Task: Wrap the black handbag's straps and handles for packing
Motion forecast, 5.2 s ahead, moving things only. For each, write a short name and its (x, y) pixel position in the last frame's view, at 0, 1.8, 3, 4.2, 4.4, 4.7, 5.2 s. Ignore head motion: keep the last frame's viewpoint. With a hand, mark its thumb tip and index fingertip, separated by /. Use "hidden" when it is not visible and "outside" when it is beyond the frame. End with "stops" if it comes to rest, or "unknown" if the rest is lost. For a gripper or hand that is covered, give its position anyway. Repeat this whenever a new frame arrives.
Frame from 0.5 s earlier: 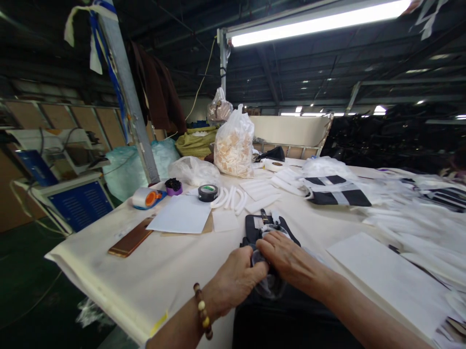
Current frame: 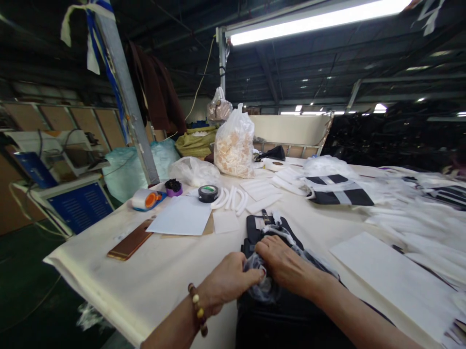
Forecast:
plastic-wrapped shoulder strap: (260, 274) (263, 262) (273, 253) (262, 259) (262, 258) (262, 256) (271, 266)
right hand: (265, 260)/(260, 263) (271, 280)/(274, 293) (280, 269)/(286, 279) (276, 277)/(275, 292) (275, 279)/(275, 294) (273, 277)/(271, 293) (283, 254)/(272, 249)

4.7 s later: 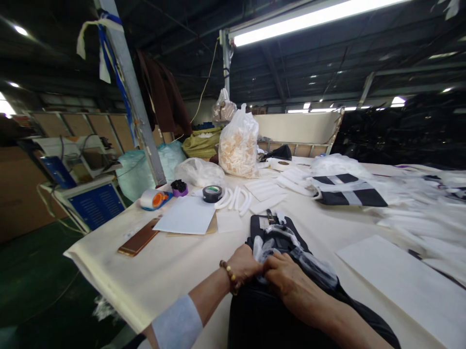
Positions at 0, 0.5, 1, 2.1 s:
plastic-wrapped shoulder strap: (264, 256) (273, 266) (273, 273) (268, 272)
black handbag: (293, 294) (293, 294) (293, 294) (272, 262)
left hand: (265, 270)/(259, 270) (260, 271)/(258, 268) (259, 273)/(263, 271) (261, 259)/(257, 276)
right hand: (274, 277)/(271, 293) (284, 254)/(273, 249) (268, 266)/(255, 261) (266, 260)/(266, 268)

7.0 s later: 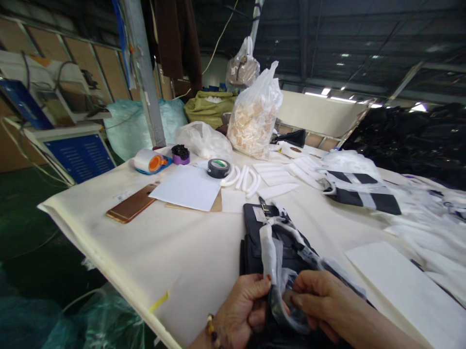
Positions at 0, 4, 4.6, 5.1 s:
left hand: (276, 276)/(279, 294) (279, 280)/(281, 294) (277, 281)/(275, 286) (278, 281)/(275, 285)
right hand: (292, 296)/(296, 308) (306, 304)/(315, 323) (306, 302)/(312, 320) (308, 302)/(319, 321)

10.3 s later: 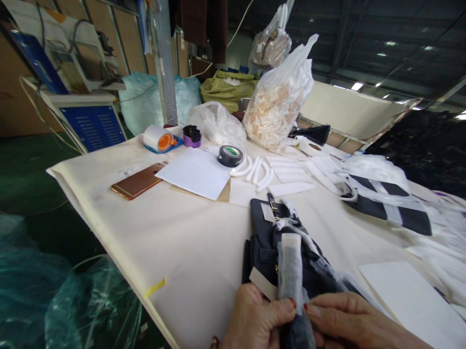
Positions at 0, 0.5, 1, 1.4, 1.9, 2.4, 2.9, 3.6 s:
plastic-wrapped shoulder strap: (293, 288) (287, 282) (285, 281) (285, 280) (292, 283) stops
small brown and white paper strip: (266, 287) (289, 296) (296, 301) (293, 300) (290, 299) (291, 301) (297, 305) (301, 308)
left hand: (301, 302)/(294, 341) (284, 302)/(283, 313) unknown

